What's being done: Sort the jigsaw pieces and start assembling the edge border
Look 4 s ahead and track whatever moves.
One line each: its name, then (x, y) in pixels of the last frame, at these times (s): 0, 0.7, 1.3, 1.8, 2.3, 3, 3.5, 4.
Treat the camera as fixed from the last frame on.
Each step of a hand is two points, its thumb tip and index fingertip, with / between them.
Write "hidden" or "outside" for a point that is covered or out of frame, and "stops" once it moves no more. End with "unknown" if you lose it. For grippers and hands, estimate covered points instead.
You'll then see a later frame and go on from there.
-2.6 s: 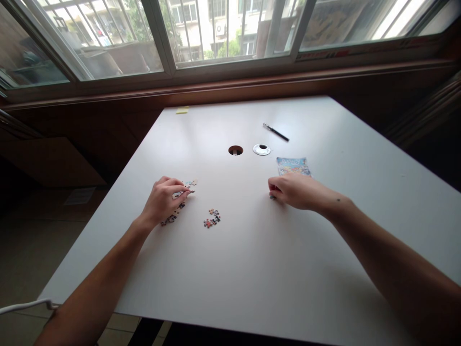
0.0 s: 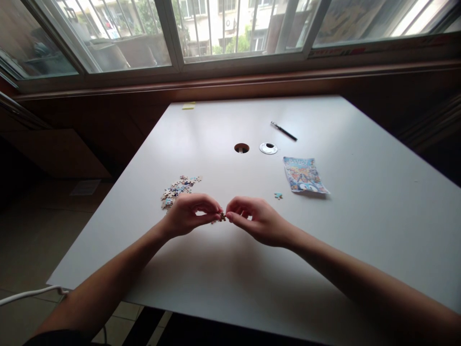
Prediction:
orange patterned jigsaw piece: (222, 215) (208, 204) stops
blue-gray jigsaw piece: hidden hidden hidden (189, 189) (201, 190) (235, 209) (270, 190) (270, 190)
left hand: (219, 219)/(219, 214) (209, 202)/(208, 205) (184, 199)/(187, 198) (188, 193)/(190, 190) (197, 198)/(197, 188) (218, 222)/(226, 215) (197, 197)/(203, 196) (177, 194)/(180, 194)
right hand: (228, 216)/(228, 219) (244, 198)/(245, 203) (249, 198)/(249, 203) (249, 200)/(249, 204) (248, 200)/(250, 204) (242, 208)/(235, 207) (275, 188)/(272, 190) (275, 187)/(271, 190)

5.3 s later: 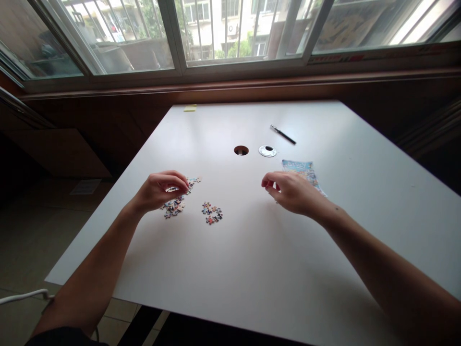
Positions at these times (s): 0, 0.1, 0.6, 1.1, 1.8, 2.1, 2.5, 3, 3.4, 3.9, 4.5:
multicolored jigsaw piece: (187, 191) (190, 192) (193, 196) (195, 202) (198, 204) (196, 208) (196, 208) hidden hidden hidden hidden
black jigsaw piece: hidden hidden hidden hidden (200, 196) (200, 196) (200, 197) (218, 215) (231, 215) (270, 198) (269, 201)
left hand: (187, 194)/(188, 192) (189, 197)/(191, 194) (193, 199)/(194, 197) (194, 198)/(197, 197) (194, 205)/(194, 201) (195, 202)/(196, 199) (198, 198)/(198, 197) (214, 217)/(216, 215) (215, 221)/(215, 222) (205, 199)/(202, 201) (195, 208)/(197, 205)
right hand: (271, 187)/(266, 189) (269, 187)/(264, 190) (266, 190)/(262, 192) (266, 191)/(261, 193) (265, 192)/(261, 194) (265, 192)/(261, 195) (263, 194)/(259, 195) (244, 227)/(227, 219) (240, 217)/(236, 221) (274, 194)/(271, 199) (269, 196)/(266, 197)

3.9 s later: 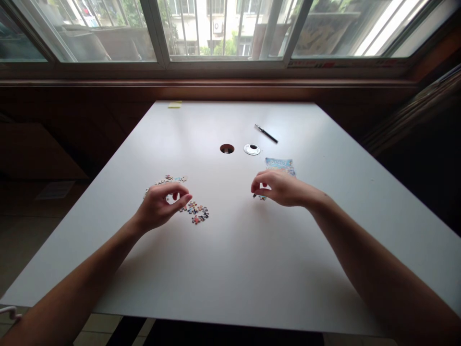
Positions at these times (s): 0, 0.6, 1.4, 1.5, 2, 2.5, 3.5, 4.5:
brownish patterned jigsaw piece: hidden hidden (186, 199) (187, 197) (190, 191) (210, 213) (250, 193) (253, 195)
left hand: (190, 198)/(187, 201) (180, 208)/(183, 205) (182, 204)/(183, 203) (185, 201)/(184, 198) (183, 202)/(188, 194) (193, 230)/(212, 217) (191, 223)/(203, 224) (170, 183)/(174, 182)
right hand: (257, 191)/(255, 196) (254, 193)/(250, 194) (248, 193)/(244, 195) (247, 195)/(243, 196) (246, 197)/(243, 199) (225, 213)/(222, 210) (255, 191)/(257, 195) (254, 192)/(259, 196)

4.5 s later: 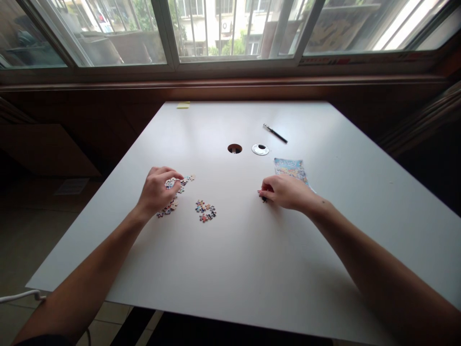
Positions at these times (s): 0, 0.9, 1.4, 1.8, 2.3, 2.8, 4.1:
dark blue jigsaw piece: hidden (180, 175) (179, 176) (183, 177) (192, 199) (195, 203) (195, 203)
whitish jigsaw piece: hidden hidden hidden (194, 185) (194, 185) (195, 186) (193, 218)
left hand: (179, 181)/(183, 181) (180, 174)/(181, 174) (179, 178)/(178, 175) (185, 181)/(183, 177) (191, 201)/(193, 202) (189, 193)/(194, 189) (194, 213)/(194, 215)

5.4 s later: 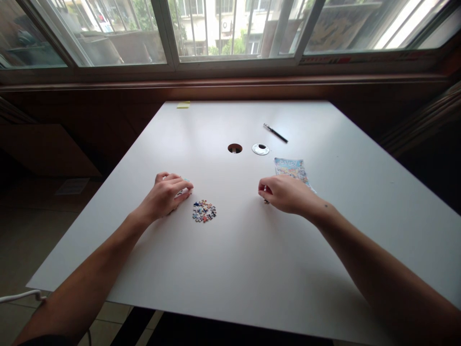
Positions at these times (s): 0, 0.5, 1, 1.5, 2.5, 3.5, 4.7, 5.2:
pale patterned jigsaw piece: (190, 189) (192, 187) (192, 193) (211, 205) (256, 198) (261, 196) hidden (263, 196)
pale teal jigsaw piece: hidden hidden hidden hidden hidden (187, 187) (205, 203) (215, 231)
left hand: (189, 192)/(191, 192) (186, 190)/(190, 193) (190, 193)/(192, 196) (207, 213)/(207, 201) (198, 199)/(201, 199) (186, 187)/(186, 186) (200, 206)/(205, 201) (209, 229)/(216, 230)
right hand: (264, 193)/(265, 197) (258, 194)/(258, 199) (250, 204)/(248, 209) (233, 217)/(221, 211) (261, 196)/(257, 199) (267, 193)/(266, 196) (240, 202)/(239, 205) (221, 237)/(223, 235)

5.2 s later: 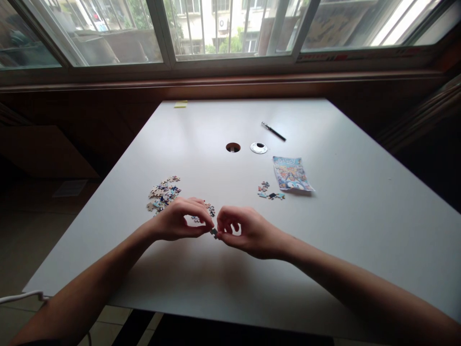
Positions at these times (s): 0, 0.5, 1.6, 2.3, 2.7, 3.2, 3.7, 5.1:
pale teal jigsaw piece: (215, 232) (255, 189) (256, 186) (252, 186) stops
left hand: (208, 230)/(215, 230) (200, 207)/(201, 207) (172, 180)/(173, 180) (178, 192)/(177, 191) (179, 191)/(179, 189) (178, 189)/(180, 192) (173, 181)/(176, 183) (197, 242)/(221, 200)
right hand: (220, 237)/(222, 235) (258, 187)/(257, 190) (259, 184)/(262, 186) (256, 185)/(263, 188) (255, 184)/(263, 188) (255, 184)/(263, 188) (256, 184)/(263, 188) (231, 205)/(233, 211)

